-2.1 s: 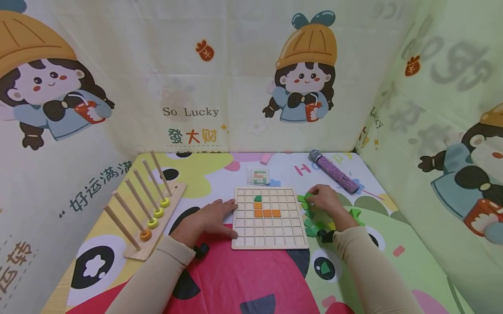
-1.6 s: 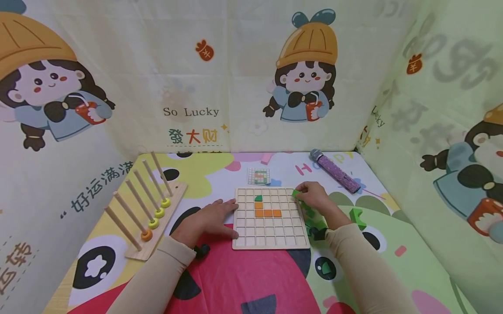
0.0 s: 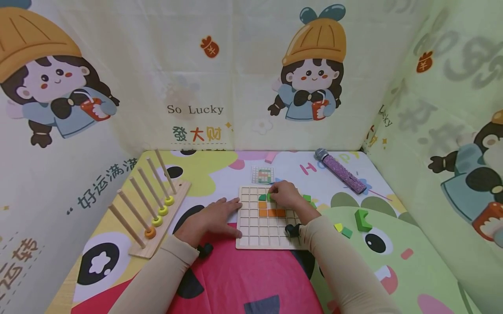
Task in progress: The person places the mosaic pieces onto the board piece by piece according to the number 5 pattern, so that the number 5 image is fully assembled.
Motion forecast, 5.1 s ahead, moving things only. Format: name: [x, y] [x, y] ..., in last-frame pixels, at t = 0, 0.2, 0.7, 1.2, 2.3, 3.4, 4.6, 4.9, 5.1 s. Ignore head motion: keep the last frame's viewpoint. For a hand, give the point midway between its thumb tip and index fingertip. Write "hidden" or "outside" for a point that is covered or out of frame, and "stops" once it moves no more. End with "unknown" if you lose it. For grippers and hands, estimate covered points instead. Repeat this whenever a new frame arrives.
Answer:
light green square tile: [307, 198] [307, 198] hidden hidden [308, 198] [304, 195] [279, 197] stops
right hand: [269, 196] [270, 196] [278, 193] [294, 193] [308, 200] [306, 195] [281, 196] stops

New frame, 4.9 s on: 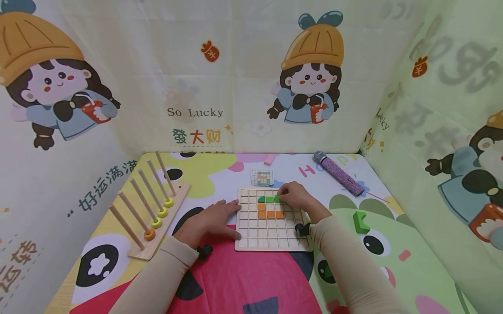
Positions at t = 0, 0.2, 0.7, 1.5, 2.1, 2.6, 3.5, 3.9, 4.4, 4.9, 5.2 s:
light green square tile: [308, 208] [308, 208] [308, 208] [308, 208] [309, 207] [309, 206] [298, 201] [290, 199] stops
right hand: [279, 198] [279, 198] [281, 196] [302, 198] [313, 211] [312, 207] [301, 199] [292, 198] [288, 197] stops

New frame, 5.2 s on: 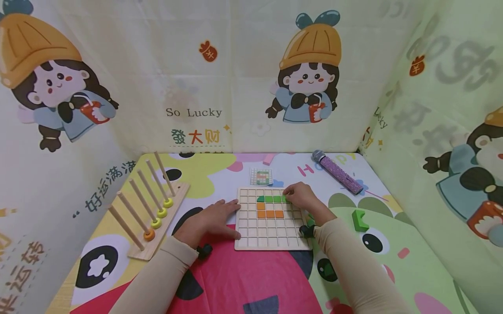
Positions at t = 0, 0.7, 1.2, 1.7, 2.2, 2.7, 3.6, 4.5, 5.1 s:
yellow square tile: hidden hidden hidden hidden [330, 221] [323, 213] [292, 212] [287, 213] [286, 214]
right hand: [285, 197] [297, 199] [319, 215] [339, 229] [333, 226] [325, 216] [294, 211] [287, 214] [287, 213]

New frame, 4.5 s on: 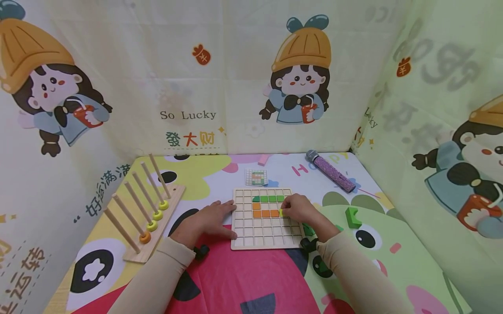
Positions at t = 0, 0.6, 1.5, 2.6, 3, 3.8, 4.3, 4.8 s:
dark green square tile: hidden hidden [307, 216] [305, 212] [301, 209] [286, 218] stops
right hand: [283, 214] [282, 213] [306, 212] [307, 214] [304, 210] [288, 219] [286, 220] [285, 221]

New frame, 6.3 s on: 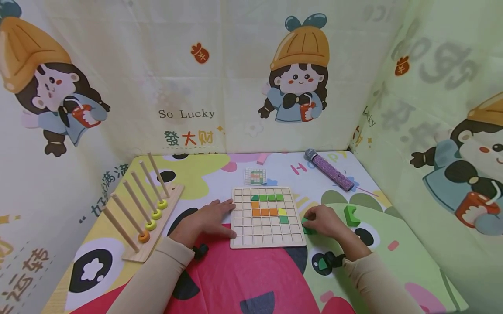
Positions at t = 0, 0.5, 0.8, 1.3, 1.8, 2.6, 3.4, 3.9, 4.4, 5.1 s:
dark green square tile: [305, 221] [305, 220] [305, 220] [304, 217] [297, 216] [286, 226] stops
right hand: [305, 224] [305, 224] [307, 222] [307, 216] [298, 217] [288, 226] [286, 230] [292, 223] [306, 224] [305, 233]

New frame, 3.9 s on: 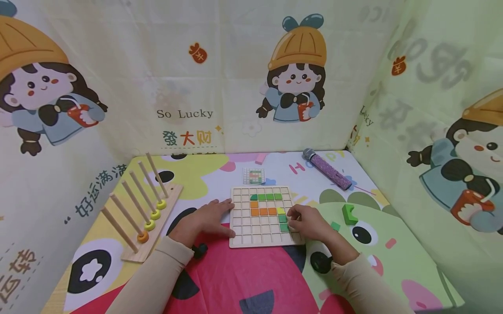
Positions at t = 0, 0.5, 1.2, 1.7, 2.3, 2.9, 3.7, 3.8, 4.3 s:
dark green square tile: [305, 229] [305, 229] [304, 226] [303, 226] [300, 223] [286, 233] [285, 236] stops
right hand: [290, 222] [304, 222] [303, 231] [305, 231] [300, 226] [288, 235] stops

